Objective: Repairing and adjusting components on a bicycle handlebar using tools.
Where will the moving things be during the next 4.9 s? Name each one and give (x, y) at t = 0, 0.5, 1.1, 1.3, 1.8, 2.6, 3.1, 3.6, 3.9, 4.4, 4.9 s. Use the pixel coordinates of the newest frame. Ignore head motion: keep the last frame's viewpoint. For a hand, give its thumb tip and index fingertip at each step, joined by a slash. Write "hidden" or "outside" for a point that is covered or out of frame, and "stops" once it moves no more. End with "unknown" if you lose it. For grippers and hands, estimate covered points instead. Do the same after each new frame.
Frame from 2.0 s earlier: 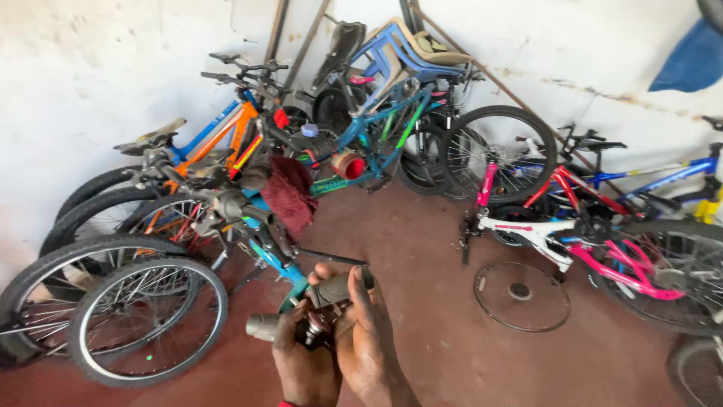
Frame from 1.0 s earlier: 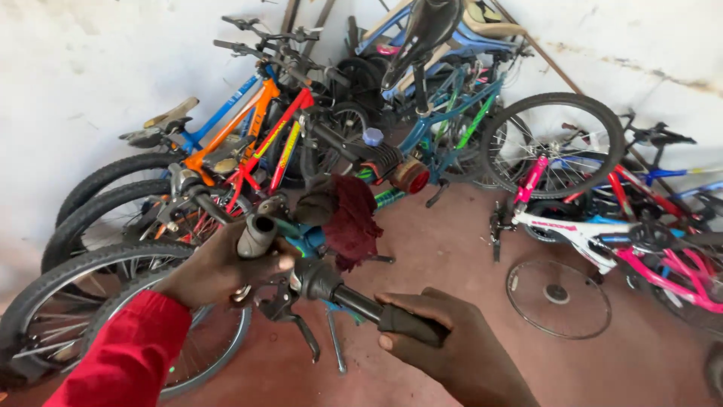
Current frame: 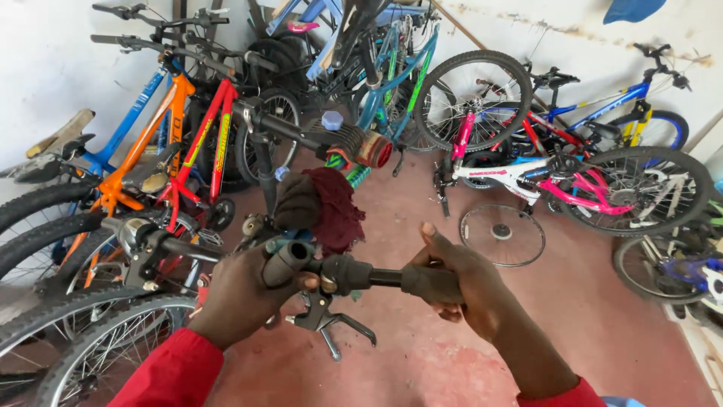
dark rubber handlebar grip: (432, 284) (439, 282) (439, 248) (440, 246) (427, 241) (422, 245) (402, 232) (410, 237) (397, 231) (404, 232) (399, 224)
dark rubber handlebar grip: (287, 262) (280, 264) (290, 252) (291, 251) (286, 249) (284, 249) (268, 256) (267, 248) (261, 242) (263, 241) (263, 227)
teal bicycle's black handlebar: (246, 260) (253, 269) (262, 269) (257, 268) (256, 270) (254, 269) (244, 269) (250, 268) (237, 263) (246, 266) (241, 259)
teal T-handle hex key: (275, 245) (268, 249) (274, 239) (274, 237) (270, 237) (268, 237) (249, 249) (293, 234) (285, 227) (289, 225) (287, 215)
bunch of hex keys: (203, 292) (277, 323) (214, 305) (213, 305) (208, 307) (213, 310) (220, 327) (275, 338) (292, 341) (289, 346) (292, 323)
left hand: (316, 277)/(298, 277) (318, 275)/(282, 276) (322, 262)/(288, 265) (324, 265)/(294, 259) (319, 264)/(285, 257) (320, 260)/(286, 258) (308, 253)/(284, 252) (311, 253)/(304, 249) (304, 244)/(286, 258) (305, 229)/(295, 241) (297, 223)/(286, 242)
right hand: (426, 226)/(411, 283) (641, 189)/(521, 182) (582, 156)/(499, 159) outside/(646, 161) (538, 152)/(472, 172) (665, 120)/(568, 126) (459, 134)/(417, 171) (656, 127)/(571, 143) (461, 147)/(406, 173) (540, 120)/(478, 135) (545, 125)/(479, 150)

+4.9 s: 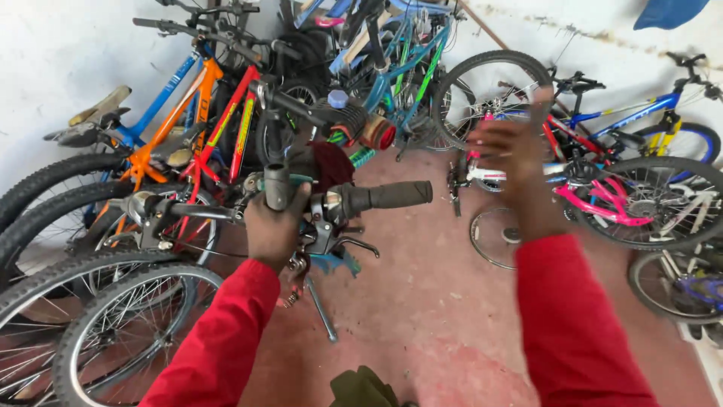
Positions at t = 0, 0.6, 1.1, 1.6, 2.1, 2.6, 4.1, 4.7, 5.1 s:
dark rubber handlebar grip: (401, 194) (384, 205) (383, 215) (382, 208) (374, 229) (385, 236) hidden (353, 173) (350, 112)
dark rubber handlebar grip: (276, 187) (276, 187) (278, 190) (278, 184) (189, 173) (186, 186) (316, 206) (381, 171) (367, 97)
teal bicycle's black handlebar: (254, 213) (248, 212) (241, 212) (235, 213) (217, 211) (223, 212) (223, 212) (242, 205) (272, 205)
teal T-handle hex key: (298, 179) (296, 181) (295, 185) (260, 182) (236, 171) (201, 155) (292, 185) (189, 176) (215, 226)
bunch of hex keys: (295, 277) (290, 284) (291, 289) (281, 282) (271, 263) (318, 236) (329, 188) (281, 234) (258, 256)
left hand: (307, 186)/(296, 204) (302, 190)/(289, 205) (299, 195)/(290, 209) (307, 189)/(289, 200) (238, 149)/(243, 180) (229, 172)/(230, 176) (311, 210)/(288, 164) (217, 174)/(196, 186) (213, 244)/(212, 229)
right hand: (545, 106)/(483, 131) (394, 182)/(409, 192) (378, 229)/(396, 220) (372, 177)/(386, 197) (244, 259)/(257, 236) (301, 232)/(304, 232) (294, 191)/(316, 189) (377, 156)/(389, 147) (349, 75)/(365, 78)

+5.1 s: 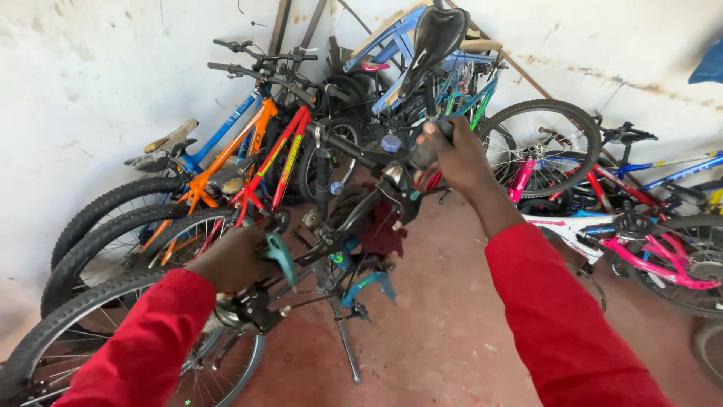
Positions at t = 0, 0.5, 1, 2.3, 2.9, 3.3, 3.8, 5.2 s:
dark rubber handlebar grip: (416, 158) (348, 113) (263, 150) (250, 167) (244, 164) (243, 165) (246, 166) (253, 172)
dark rubber handlebar grip: (433, 145) (484, 233) (475, 307) (524, 255) (508, 267) (506, 276) (517, 262) (479, 260)
teal bicycle's black handlebar: (331, 240) (337, 226) (340, 199) (337, 199) (334, 197) (332, 195) (335, 196) (330, 203)
teal T-handle hex key: (279, 257) (317, 232) (335, 210) (347, 212) (341, 208) (333, 201) stops
bunch of hex keys: (325, 292) (297, 309) (386, 257) (401, 273) (403, 269) (395, 267) (396, 263) (406, 256)
left hand: (277, 274)/(275, 259) (348, 249)/(341, 260) (369, 198)/(370, 210) (371, 184)/(394, 207) (374, 193)/(381, 205) (371, 191)/(364, 205) (368, 192)/(363, 210) (366, 198)/(375, 195)
right hand: (419, 125)/(431, 128) (499, 206)/(495, 212) (445, 287)/(448, 276) (565, 237)/(552, 243) (518, 258)/(501, 250) (489, 291)/(489, 253) (516, 276)/(550, 253) (560, 226)/(522, 227)

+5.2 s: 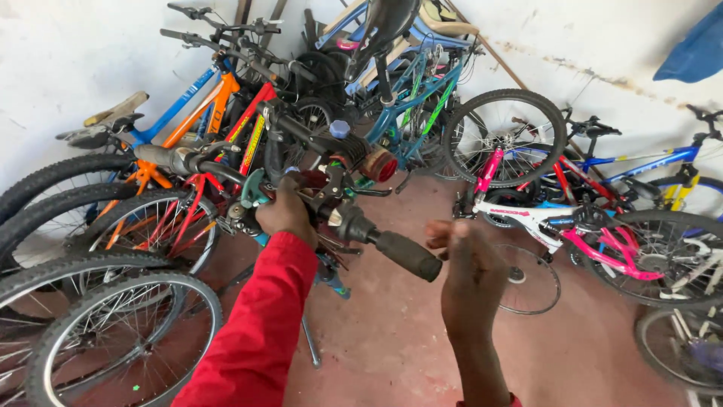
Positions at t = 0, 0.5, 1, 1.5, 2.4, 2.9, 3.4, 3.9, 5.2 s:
dark rubber handlebar grip: (155, 155) (187, 156) (182, 151) (172, 155) (168, 169) (165, 158) (154, 165) (166, 164) (154, 153)
dark rubber handlebar grip: (408, 256) (409, 282) (379, 264) (399, 250) (368, 217) (385, 227) (349, 220) (357, 215) (359, 229)
teal bicycle's black handlebar: (260, 190) (266, 198) (265, 187) (256, 190) (259, 190) (244, 188) (241, 187) (253, 184) (243, 185)
teal T-handle hex key: (253, 187) (251, 193) (247, 192) (238, 191) (246, 187) (231, 189) (226, 187) (240, 184) (230, 186)
bunch of hex keys: (333, 249) hidden hidden hidden hidden hidden (314, 236) (321, 226) hidden
left hand: (292, 187)/(303, 184) (294, 195)/(298, 200) (296, 195)/(294, 196) (290, 191)/(288, 195) (303, 184)/(290, 185) (282, 187)/(276, 186) (288, 180)/(279, 183) (294, 179)/(292, 183) (291, 181)/(284, 184)
right hand: (462, 228)/(432, 226) (498, 187)/(434, 191) (547, 248)/(516, 237) (434, 191)/(393, 222) (456, 143)/(409, 179) (410, 146)/(410, 153) (644, 190)/(579, 174) (463, 136)/(418, 159) (377, 174)/(372, 195)

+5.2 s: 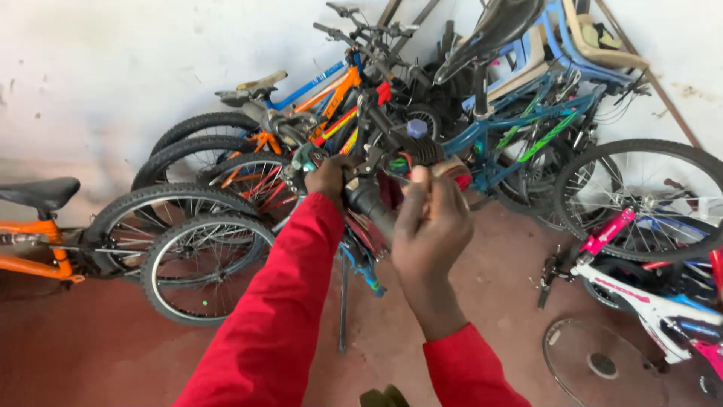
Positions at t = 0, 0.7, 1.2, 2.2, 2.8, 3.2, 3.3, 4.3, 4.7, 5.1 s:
dark rubber handlebar grip: (253, 112) (246, 109) (239, 114) (249, 105) (234, 112) (234, 109) (236, 110) (239, 105) (233, 111) (231, 113)
dark rubber handlebar grip: (384, 220) (382, 218) (407, 227) (356, 205) (368, 207) (374, 213) (377, 216) (381, 210) (393, 208) (382, 203)
teal bicycle's black handlebar: (314, 158) (311, 155) (309, 155) (311, 150) (294, 150) (293, 147) (297, 149) (300, 146) stops
bunch of hex keys: hidden (357, 235) hidden hidden (342, 217) (342, 217) (345, 216) (337, 222) (341, 216) (345, 210)
left hand: (356, 167)/(350, 169) (356, 160)/(351, 168) (340, 139)/(338, 156) (347, 155)/(346, 161) (345, 150)/(336, 158) (342, 154)/(337, 161) (342, 156)/(338, 161) (340, 148)/(332, 163) (342, 146)/(338, 162) (329, 150)/(331, 161)
right hand: (418, 171)/(409, 193) (339, 190)/(376, 210) (539, 185)/(521, 182) (374, 152)/(397, 150) (353, 217)/(379, 210) (376, 218)/(374, 192) (388, 222)/(380, 200) (339, 193)/(355, 201) (355, 191)/(364, 190) (343, 164)/(364, 153)

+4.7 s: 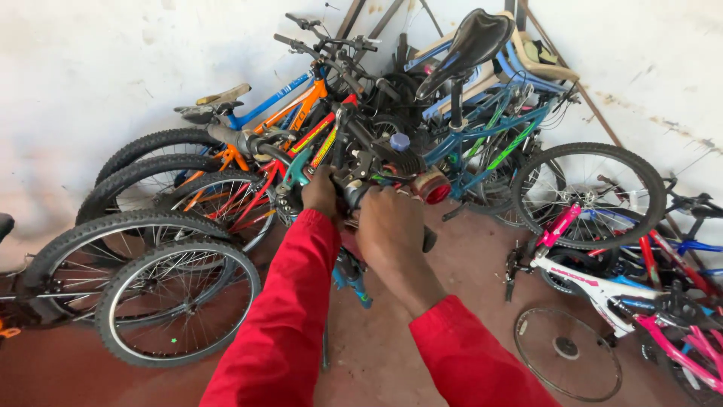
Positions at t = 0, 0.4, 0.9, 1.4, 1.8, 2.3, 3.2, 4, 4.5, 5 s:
dark rubber handlebar grip: (223, 133) (224, 136) (228, 140) (221, 139) (224, 135) (223, 131) (306, 83) (347, 94) (399, 159) (244, 265)
dark rubber handlebar grip: (409, 226) (403, 223) (393, 219) (400, 218) (387, 213) (392, 218) (262, 309) (185, 319) (130, 209) (221, 108)
teal bicycle's black handlebar: (300, 170) (302, 168) (302, 170) (298, 168) (297, 165) (299, 168) (302, 183) (299, 193) (266, 205) (249, 195)
teal T-handle hex key: (297, 168) (299, 168) (296, 165) (291, 164) (293, 163) (291, 165) hidden (203, 332) (120, 249) (171, 212)
bunch of hex keys: (345, 236) (351, 230) (359, 221) (363, 222) (360, 219) (351, 259) (338, 315) (296, 359) (168, 245) (197, 271)
left hand: (342, 165)/(333, 180) (331, 169)/(328, 180) (341, 167)/(335, 171) (339, 168)/(332, 171) (339, 170)/(333, 172) (335, 168)/(330, 176) (291, 300)/(296, 278) (207, 294)/(235, 326) (148, 217)/(181, 224) (211, 208)/(205, 232)
right hand: (369, 212)/(376, 210) (372, 189)/(386, 176) (461, 156)/(458, 168) (628, 176)/(563, 174) (413, 163)/(417, 182) (357, 217)/(386, 211) (251, 302)/(256, 304) (255, 250)/(259, 243) (163, 232)/(180, 210) (263, 218)/(285, 213)

